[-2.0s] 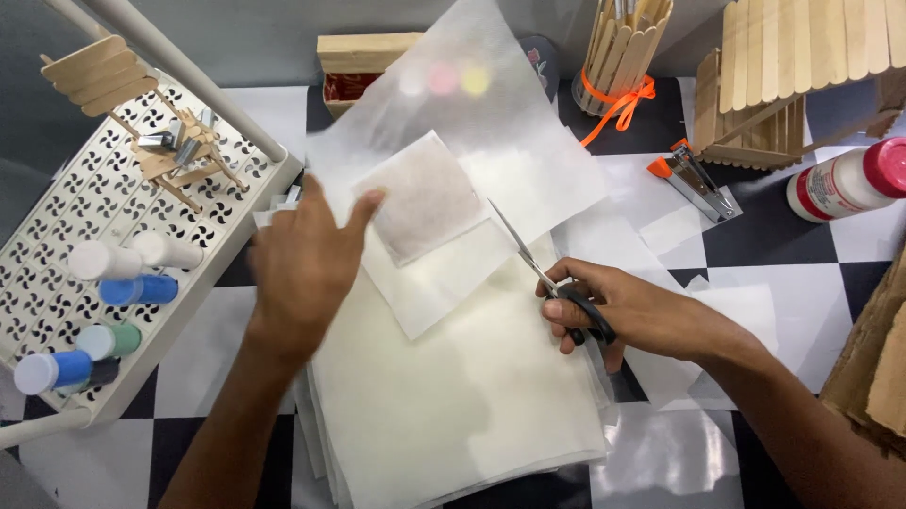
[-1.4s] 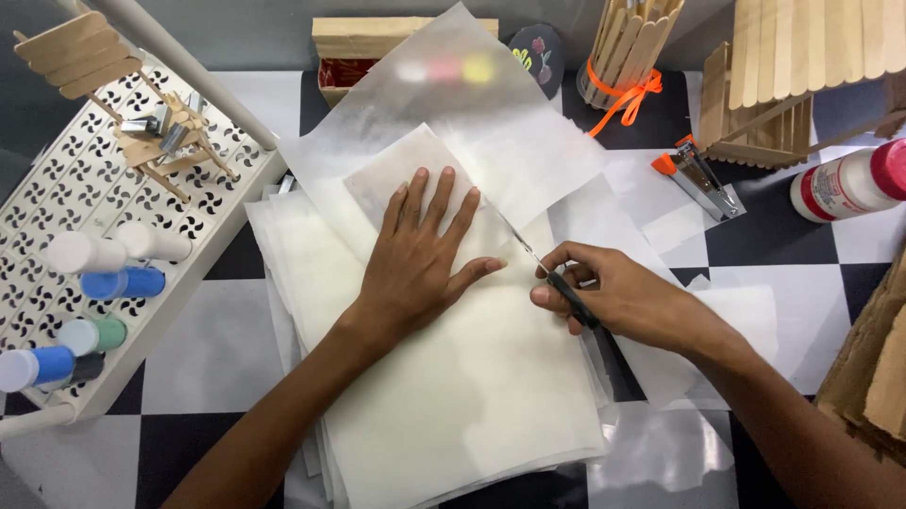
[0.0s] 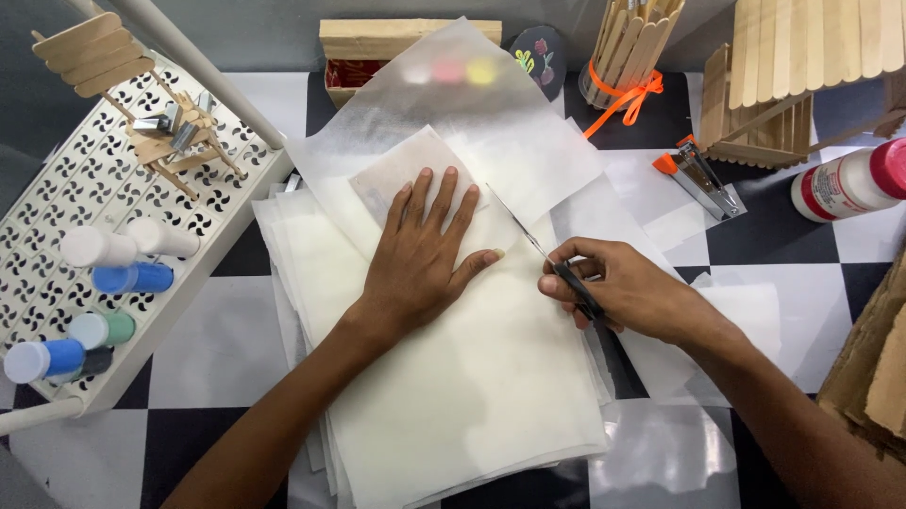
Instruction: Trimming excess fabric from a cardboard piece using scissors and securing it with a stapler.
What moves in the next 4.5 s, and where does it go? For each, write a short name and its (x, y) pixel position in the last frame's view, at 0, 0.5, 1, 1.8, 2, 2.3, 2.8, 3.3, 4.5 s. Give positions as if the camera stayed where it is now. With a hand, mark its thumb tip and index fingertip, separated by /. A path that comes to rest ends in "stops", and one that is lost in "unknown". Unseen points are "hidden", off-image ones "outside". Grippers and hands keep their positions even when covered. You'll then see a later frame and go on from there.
black-handled scissors: (552, 264) (553, 261) (549, 259) (538, 248) (538, 247) (533, 238) (532, 235) (522, 224) (513, 208)
right hand: (536, 285)/(543, 281) (540, 287)/(546, 277) (538, 282)/(542, 271) (526, 267)/(531, 261) (525, 268)/(530, 260) (521, 257)/(527, 249) (521, 256)/(528, 248) (512, 246)/(521, 239) (496, 228)/(508, 224)

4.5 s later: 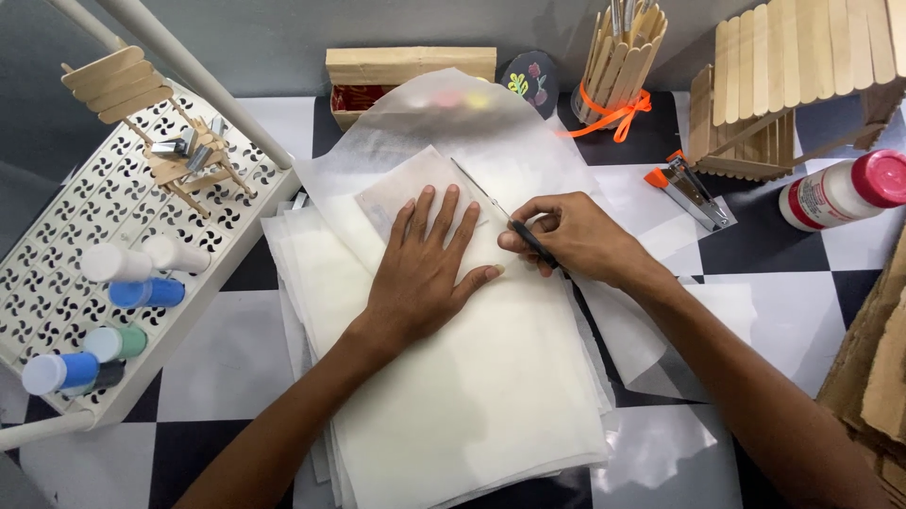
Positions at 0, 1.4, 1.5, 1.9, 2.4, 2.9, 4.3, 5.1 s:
black-handled scissors: (511, 222) (496, 203) (494, 201) (493, 199) (494, 200) (560, 196) (542, 204) (487, 209)
translucent white fabric sheet: (446, 174) (448, 176) (448, 175) (447, 175) (448, 175) (450, 181) (460, 191) (492, 213)
fabric-covered cardboard square: (419, 202) (420, 202) (420, 202) (420, 202) (420, 202) (420, 200) (438, 217) (477, 260)
left hand: (497, 270)/(476, 208) (496, 268)/(477, 208) (496, 269)/(477, 208) (496, 268)/(477, 208) (497, 269)/(478, 208) (463, 234)/(469, 200) (355, 211)/(314, 138) (400, 236)/(404, 206)
right hand: (495, 241)/(507, 237) (478, 221)/(493, 216) (478, 220)/(491, 213) (476, 223)/(491, 214) (478, 222)/(492, 211) (569, 227)/(565, 201) (561, 233)/(543, 199) (519, 250)/(500, 192)

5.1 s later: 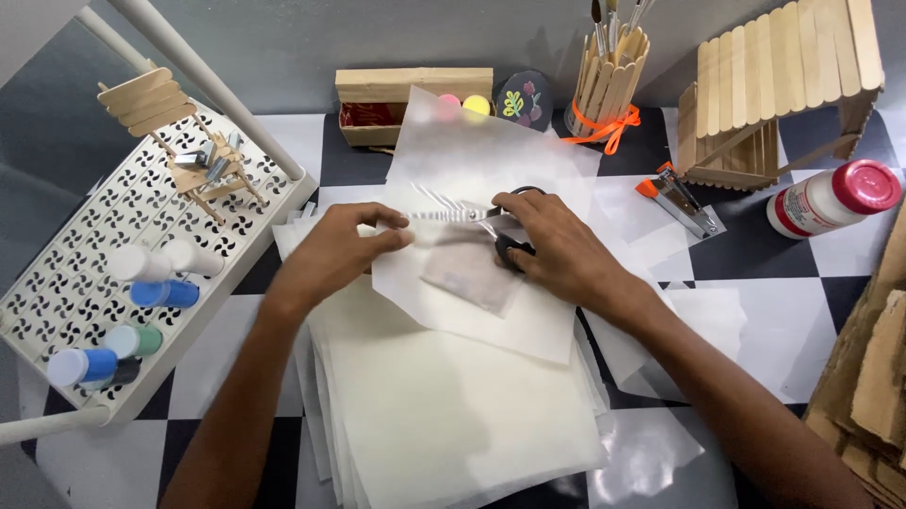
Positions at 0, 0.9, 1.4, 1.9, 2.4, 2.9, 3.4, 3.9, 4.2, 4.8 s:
black-handled scissors: (484, 216) (484, 216) (471, 237) (545, 146) (485, 205) (477, 238) (467, 243) (469, 249) (470, 243) (473, 234)
translucent white fabric sheet: (488, 219) (485, 216) (481, 220) (464, 215) (466, 212) (459, 209) (468, 218) (470, 215) stops
fabric-covered cardboard square: (474, 264) (481, 249) (476, 257) (472, 249) (470, 246) (472, 247) (482, 247) (493, 234) (490, 230) (498, 229)
left hand: (401, 240)/(406, 213) (418, 262)/(405, 202) (417, 249)/(428, 215) (402, 248)/(403, 199) (411, 236)/(408, 183) (412, 242)/(389, 186) (426, 267)/(400, 203) (432, 262)/(401, 200) (426, 260)/(391, 201) (425, 254)/(387, 202)
right hand: (514, 255)/(496, 200) (506, 260)/(502, 204) (503, 274)/(482, 219) (531, 211)/(560, 155) (509, 251)/(503, 194) (518, 259)/(483, 206) (479, 295)/(481, 227) (471, 302)/(489, 231) (471, 303)/(488, 225) (476, 289)/(490, 216)

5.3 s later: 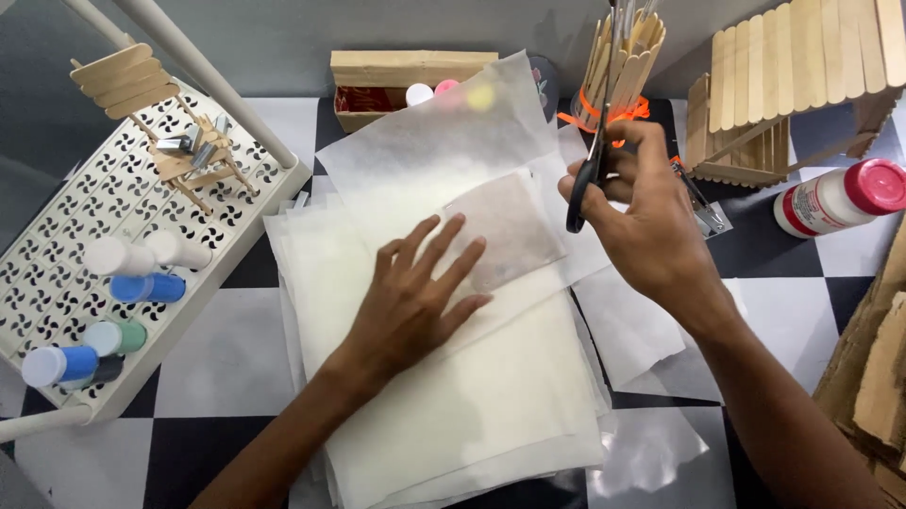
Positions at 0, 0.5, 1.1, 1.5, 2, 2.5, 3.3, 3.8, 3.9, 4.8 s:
black-handled scissors: (597, 144) (527, 233) (510, 202) (508, 265) (508, 256) (499, 257) (500, 286) (522, 334) (521, 336) (494, 309)
translucent white fabric sheet: (469, 202) (467, 202) (468, 203) (468, 201) (468, 202) (466, 196) (462, 199) (440, 185) stops
fabric-covered cardboard square: (504, 229) (498, 226) (489, 227) (502, 228) (502, 228) (503, 225) (500, 220) (460, 191) stops
left hand: (484, 296)/(480, 243) (485, 304)/(488, 260) (482, 300)/(484, 263) (432, 254)/(407, 232) (403, 231)/(338, 178) (436, 222)/(423, 226) (421, 240)/(411, 230) (384, 214)/(376, 207) (381, 215)/(375, 199) (445, 267)/(391, 219)
right hand: (568, 181)/(599, 141) (524, 260)/(524, 229) (512, 261)/(517, 213) (512, 279)/(497, 282) (512, 271)/(502, 273) (499, 278)/(495, 274) (514, 309)/(498, 313) (535, 351)/(511, 350) (531, 353)/(537, 372) (492, 324)/(480, 324)

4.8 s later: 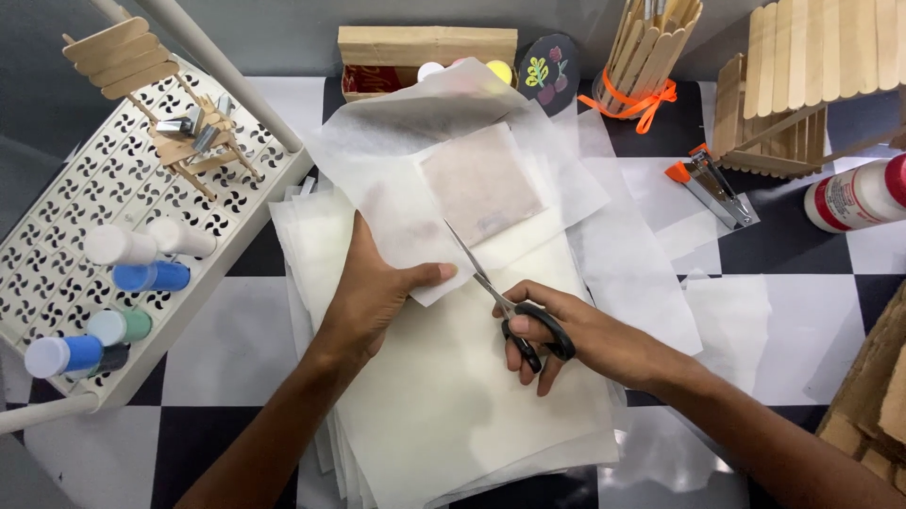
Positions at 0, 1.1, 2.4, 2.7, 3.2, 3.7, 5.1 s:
black-handled scissors: (507, 305) (507, 305) (500, 307) (499, 306) (492, 302) stops
fabric-covered cardboard square: (480, 184) (482, 186) (487, 188) (490, 188) (490, 189) (496, 193) (498, 198)
left hand: (458, 262)/(401, 210) (460, 267)/(394, 190) (463, 274)/(386, 188) (468, 271)/(390, 185) (466, 275)/(388, 193) (473, 278)/(390, 197) (437, 226)/(428, 242)
right hand: (506, 323)/(491, 320) (512, 314)/(492, 336) (488, 324)/(481, 327) (488, 326)/(480, 327) (484, 322)/(475, 321) (481, 310)/(474, 315) (479, 310)/(482, 306)

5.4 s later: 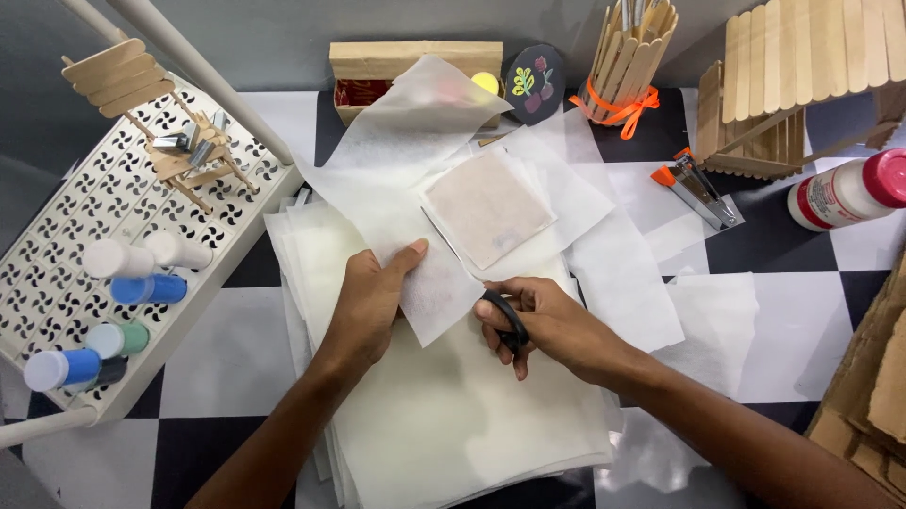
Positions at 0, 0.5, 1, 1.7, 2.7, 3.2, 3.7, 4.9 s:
black-handled scissors: (487, 294) (480, 293) (478, 288) (477, 293) (475, 288) (477, 290) (523, 304) (621, 206)
fabric-covered cardboard square: (488, 208) (486, 210) (491, 212) (488, 214) (489, 212) (490, 212) (488, 217) (497, 224)
left hand: (429, 235)/(425, 254) (418, 222)/(409, 238) (430, 228)/(421, 242) (416, 224)/(403, 219) (430, 234)/(414, 223) (426, 231)/(403, 220) (350, 196)/(347, 275) (459, 221)/(439, 193)
right hand: (471, 306)/(475, 303) (473, 317)/(467, 303) (474, 310)/(463, 307) (469, 320)/(461, 305) (471, 314)/(465, 304) (473, 314)/(464, 306) (523, 338)/(510, 321) (640, 239)/(631, 205)

